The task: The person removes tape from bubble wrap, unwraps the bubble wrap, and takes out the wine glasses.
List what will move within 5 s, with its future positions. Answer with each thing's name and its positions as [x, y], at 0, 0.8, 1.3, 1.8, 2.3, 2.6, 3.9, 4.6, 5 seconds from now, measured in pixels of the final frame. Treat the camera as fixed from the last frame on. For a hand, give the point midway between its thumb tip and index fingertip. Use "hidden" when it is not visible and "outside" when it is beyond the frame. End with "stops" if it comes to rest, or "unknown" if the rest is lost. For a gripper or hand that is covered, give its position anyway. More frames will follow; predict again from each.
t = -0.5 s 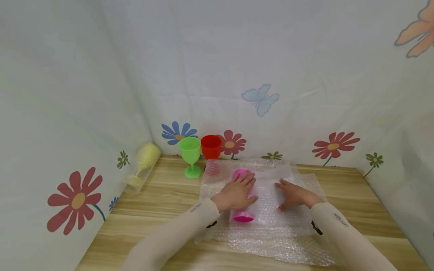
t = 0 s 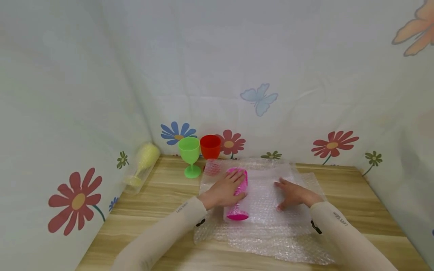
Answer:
pink plastic wine glass: [240, 193] [236, 193] [231, 192] [227, 191] [224, 191] [221, 191] stops
clear bubble wrap sheet: [261, 196] [260, 196] [257, 195] [254, 195] [253, 195] [252, 195] [246, 195] stops

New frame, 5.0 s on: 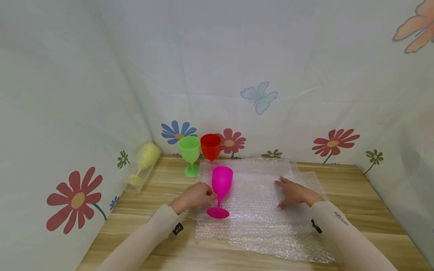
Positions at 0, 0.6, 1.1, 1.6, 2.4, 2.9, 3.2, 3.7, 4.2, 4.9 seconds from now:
pink plastic wine glass: [221, 189] [221, 189] [218, 187] [206, 179] [185, 167] [174, 162] stops
left hand: [208, 198] [214, 204] [211, 204] [202, 197] [187, 183] [178, 176] [175, 174] [173, 173] [172, 174] [169, 176]

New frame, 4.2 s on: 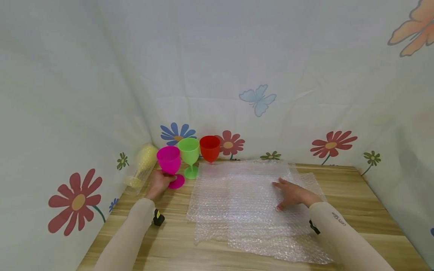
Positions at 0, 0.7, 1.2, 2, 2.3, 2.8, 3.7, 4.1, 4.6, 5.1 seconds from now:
yellow plastic wine glass: [143, 164] [143, 164] [143, 164] [143, 164] [146, 163] [147, 164] [138, 145] [141, 138] [195, 151] [219, 164]
clear bubble wrap sheet: [141, 169] [141, 169] [141, 169] [142, 167] [145, 166] [147, 167] [138, 148] [140, 141] [193, 154] [218, 166]
left hand: [172, 176] [169, 177] [152, 169] [139, 174] [141, 173] [144, 173] [133, 159] [137, 157] [184, 169] [207, 176]

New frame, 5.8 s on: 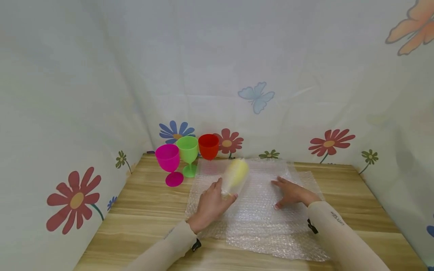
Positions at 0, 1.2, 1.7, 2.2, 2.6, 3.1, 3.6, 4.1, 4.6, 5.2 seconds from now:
yellow plastic wine glass: [234, 178] [248, 189] stops
clear bubble wrap sheet: [233, 180] [250, 192] [248, 192] [248, 193] [247, 195] stops
left hand: [225, 185] [240, 196] [239, 199] [239, 198] [238, 195] [239, 194] [241, 192] [242, 192] stops
right hand: [267, 192] [267, 192] [268, 193] [259, 191] [248, 190] [247, 190] [248, 188] [247, 185] stops

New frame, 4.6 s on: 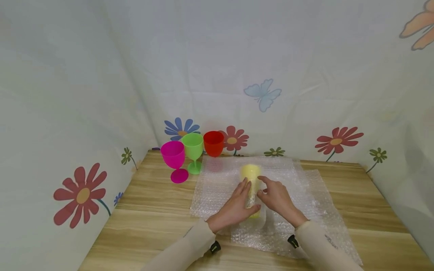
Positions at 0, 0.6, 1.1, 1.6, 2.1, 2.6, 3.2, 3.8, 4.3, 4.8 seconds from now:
clear bubble wrap sheet: [253, 194] [254, 194] [254, 194] [256, 194] [259, 195] [264, 196] stops
right hand: [253, 183] [253, 182] [253, 179] [257, 178] [260, 177] [268, 180] [261, 182] [267, 187] [263, 188] [261, 195]

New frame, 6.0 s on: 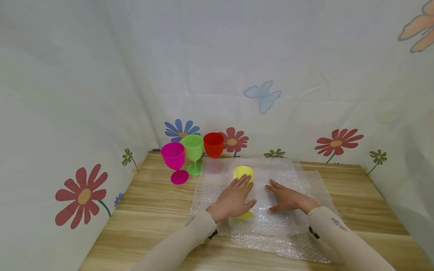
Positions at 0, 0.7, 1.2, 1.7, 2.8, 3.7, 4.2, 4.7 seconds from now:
yellow plastic wine glass: [243, 190] [237, 189] [234, 188] [234, 188] [230, 188] [230, 183] [227, 179] [215, 173]
clear bubble wrap sheet: [262, 198] [257, 198] [254, 198] stops
left hand: [249, 191] [229, 184] [219, 194] [217, 195] [224, 202] [225, 200] [224, 195] [212, 189]

